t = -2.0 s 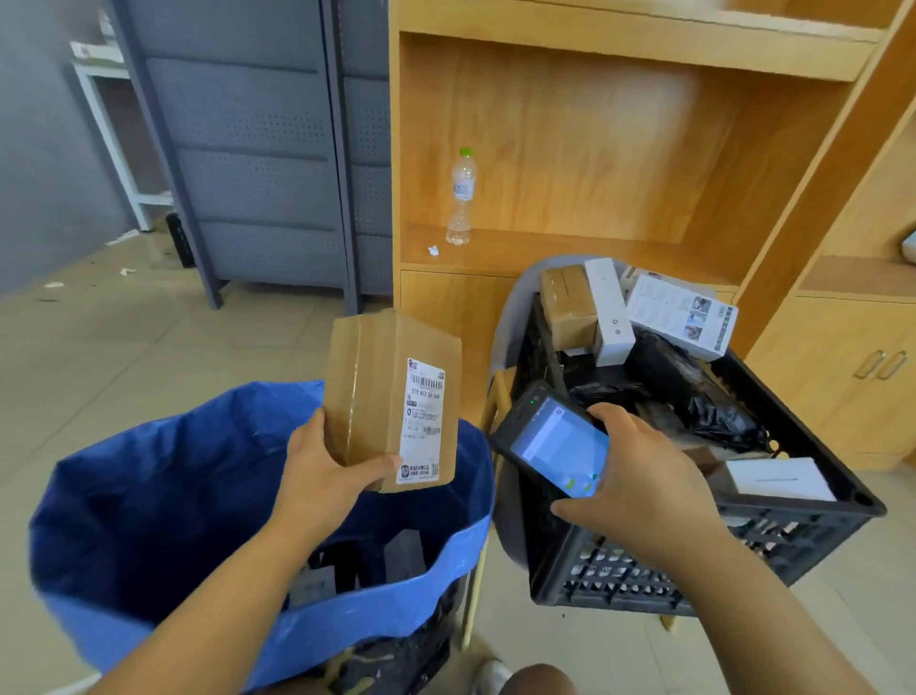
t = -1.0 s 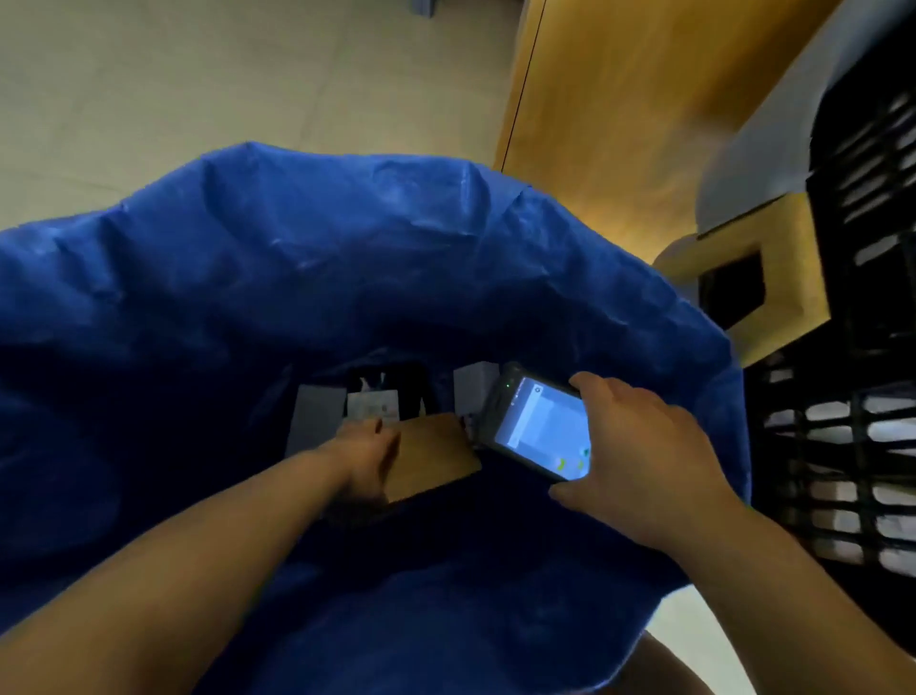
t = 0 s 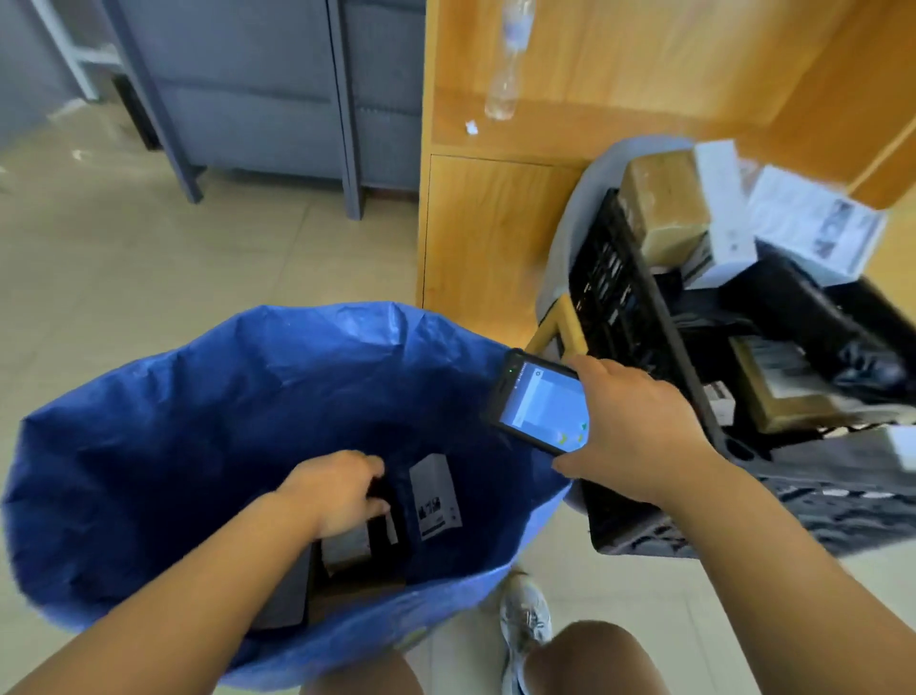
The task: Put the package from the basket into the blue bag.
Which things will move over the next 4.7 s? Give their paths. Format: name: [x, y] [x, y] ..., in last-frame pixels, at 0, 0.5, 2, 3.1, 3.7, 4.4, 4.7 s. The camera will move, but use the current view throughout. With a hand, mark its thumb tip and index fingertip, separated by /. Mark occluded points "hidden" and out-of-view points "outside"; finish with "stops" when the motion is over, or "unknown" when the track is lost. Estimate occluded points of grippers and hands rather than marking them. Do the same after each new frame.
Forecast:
black handheld scanner: [547, 406] [888, 441] outside outside [794, 464] [460, 419] [449, 424]
white box with shipping label: [721, 215] [721, 215] [786, 227] [737, 301] [538, 369] [328, 494] [355, 494]
left hand: [389, 501]/[384, 469] [621, 439]/[602, 424] [771, 258]/[747, 275] [676, 385]/[676, 364] [494, 414]/[510, 387] [332, 493]/[315, 489] [357, 497]/[341, 501]
right hand: [553, 460]/[564, 377] [877, 507]/outside outside outside [800, 559]/[822, 409] [468, 462]/[463, 377] [462, 454]/[452, 398]

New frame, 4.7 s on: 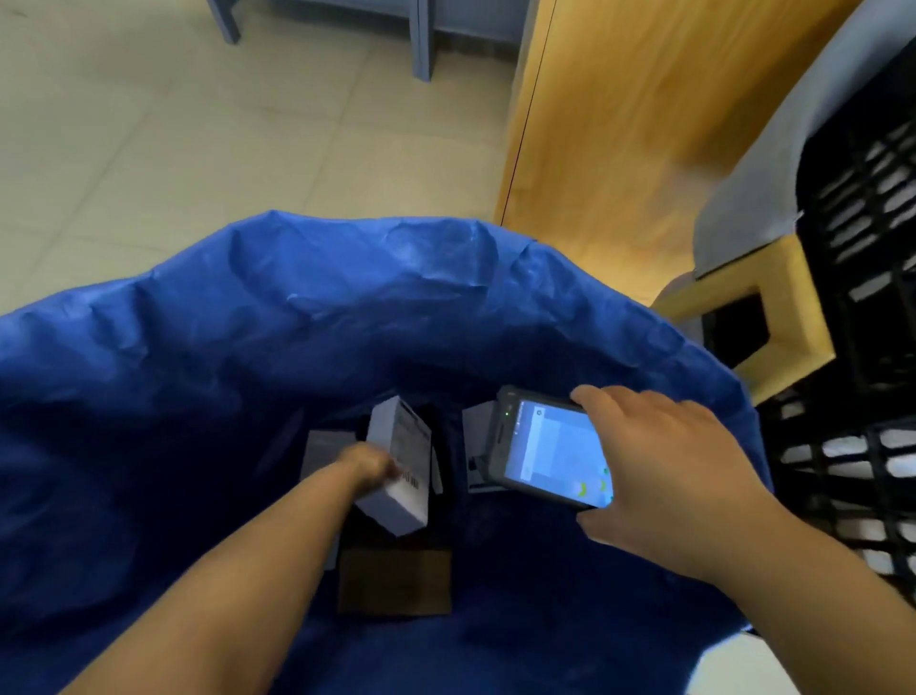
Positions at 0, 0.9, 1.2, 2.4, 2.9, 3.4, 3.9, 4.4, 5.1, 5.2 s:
black handheld scanner: [555, 450] [721, 491] outside outside outside hidden hidden hidden hidden hidden
white box with shipping label: [398, 466] [405, 507] stops
left hand: [401, 472]/[381, 467] [429, 456]/[412, 449] [578, 492]/[551, 468] outside outside unknown
right hand: [572, 508]/[565, 406] [729, 590]/[750, 410] outside outside unknown

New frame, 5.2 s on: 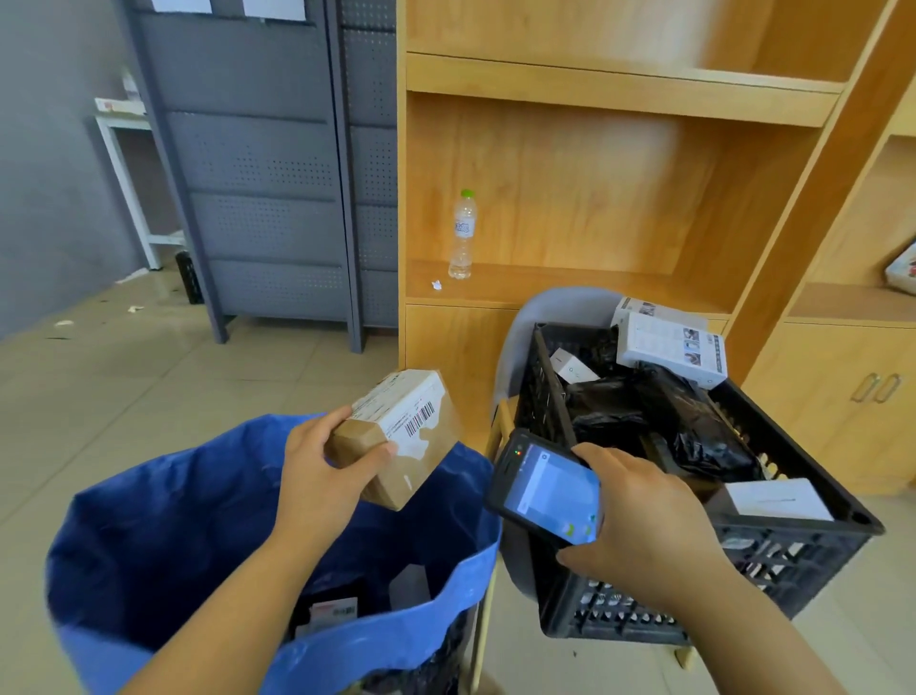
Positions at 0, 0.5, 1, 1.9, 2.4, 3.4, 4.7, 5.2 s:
black handheld scanner: [552, 490] [486, 512] [428, 510] [434, 502] [494, 496] [818, 475] [846, 490] [844, 491]
small taped brown box: [399, 437] [330, 519] [314, 601] [386, 623] [384, 635] stops
black plastic parcel with label: [693, 421] [693, 421] [693, 421] [693, 421] [693, 421] [693, 421] [683, 468] [680, 464]
left hand: [387, 445]/[351, 402] [332, 500]/[303, 481] [322, 555]/[298, 569] [368, 596]/[356, 613] [390, 518]/[380, 525] [713, 429]/[655, 428] [689, 476]/[644, 436] [670, 464]/[642, 448]
right hand: [556, 548]/[566, 456] [490, 562]/[497, 485] [433, 538]/[438, 471] [437, 526]/[441, 474] [494, 530]/[506, 470] [796, 513]/[844, 470] [828, 531]/[877, 483] [825, 532]/[875, 484]

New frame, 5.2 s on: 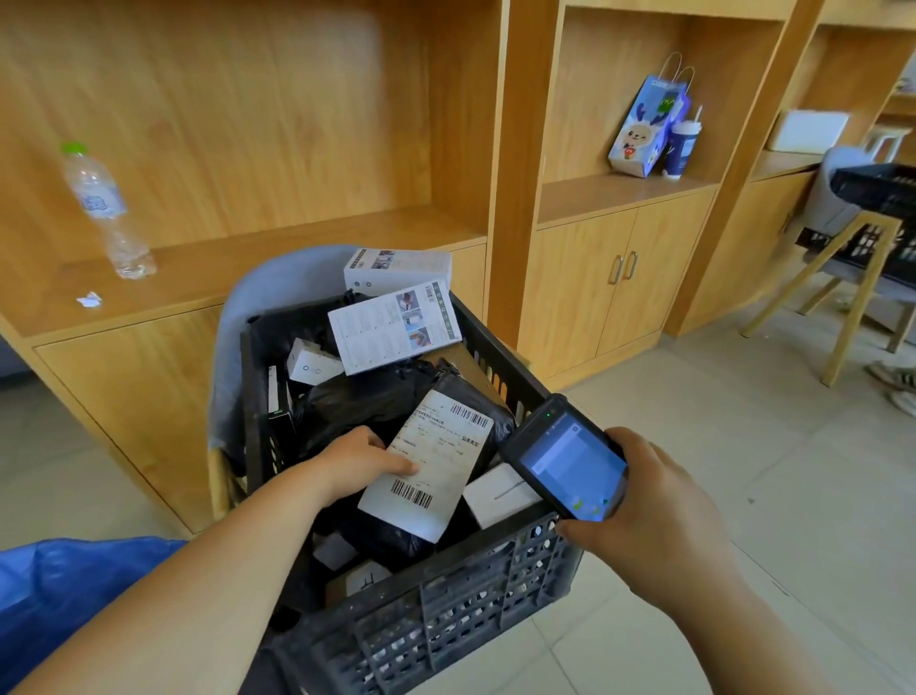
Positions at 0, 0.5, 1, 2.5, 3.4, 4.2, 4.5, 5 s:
black handheld scanner: [568, 461] [496, 503] outside outside outside [370, 616] [482, 462] [490, 399]
black plastic parcel with label: [426, 466] [262, 413] outside outside outside stops
crinkled black plastic parcel with label: [358, 401] [358, 401] [358, 401] [358, 401] [358, 401] [358, 401] [358, 401] [383, 392]
left hand: [418, 469]/[390, 454] [255, 441]/[244, 427] outside outside outside [148, 633]/[147, 636] [321, 472]/[314, 458] [369, 437]/[361, 398]
right hand: [557, 526]/[595, 439] [482, 597]/[537, 453] outside/[212, 685] outside/[41, 687] outside/[59, 648] outside/[396, 570] [470, 538]/[509, 423] [479, 448]/[511, 378]

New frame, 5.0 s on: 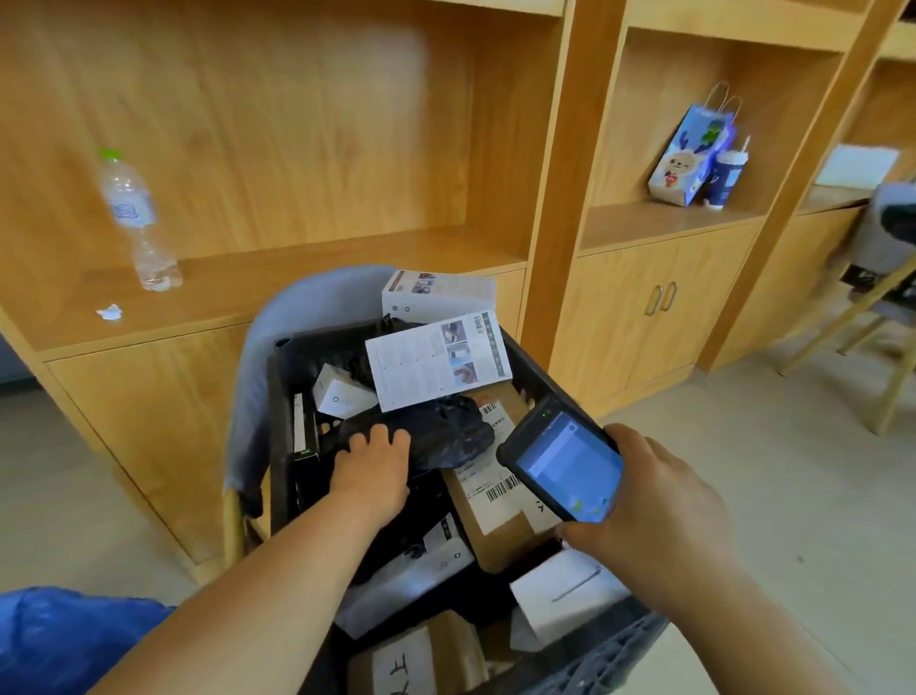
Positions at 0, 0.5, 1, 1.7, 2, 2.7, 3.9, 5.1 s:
black handheld scanner: [565, 461] [597, 484] [635, 638] outside outside outside outside [591, 453]
crinkled black plastic parcel with label: [422, 433] [421, 409] [365, 519] outside outside outside outside outside
white box with printed pictures: [438, 360] [438, 360] [438, 360] [438, 360] [438, 360] [438, 360] [438, 360] [435, 395]
left hand: [404, 484]/[397, 437] [397, 424]/[388, 419] [329, 539]/[325, 510] outside outside outside outside [426, 455]/[405, 412]
right hand: [554, 523]/[591, 436] [588, 567]/[628, 466] outside/[682, 576] outside outside outside outside [582, 508]/[617, 433]

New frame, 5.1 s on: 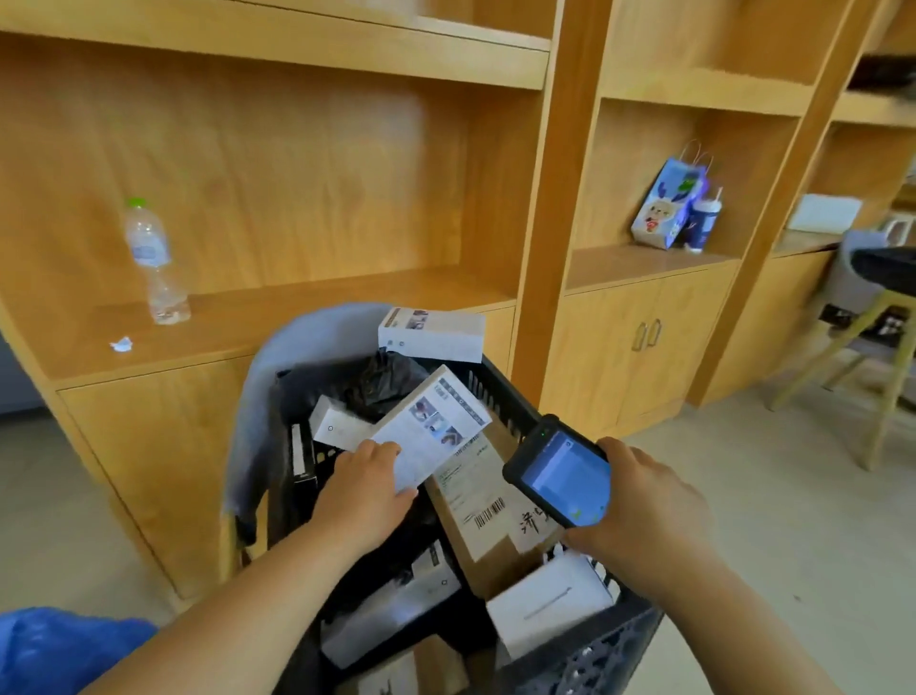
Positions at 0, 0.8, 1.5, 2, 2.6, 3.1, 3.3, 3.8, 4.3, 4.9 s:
black handheld scanner: [564, 474] [574, 468] [578, 477] [567, 506] outside outside outside outside outside outside
white box with printed pictures: [426, 426] [449, 473] [464, 509] [370, 443] [129, 533] outside outside outside outside outside
left hand: [415, 479]/[396, 439] [455, 470]/[441, 458] [463, 531]/[439, 481] [343, 467]/[312, 439] [59, 597]/outside outside outside outside outside outside
right hand: [555, 526]/[587, 456] [565, 523]/[596, 460] [567, 531]/[600, 463] [558, 592]/[605, 490] outside/[444, 623] outside outside outside outside outside

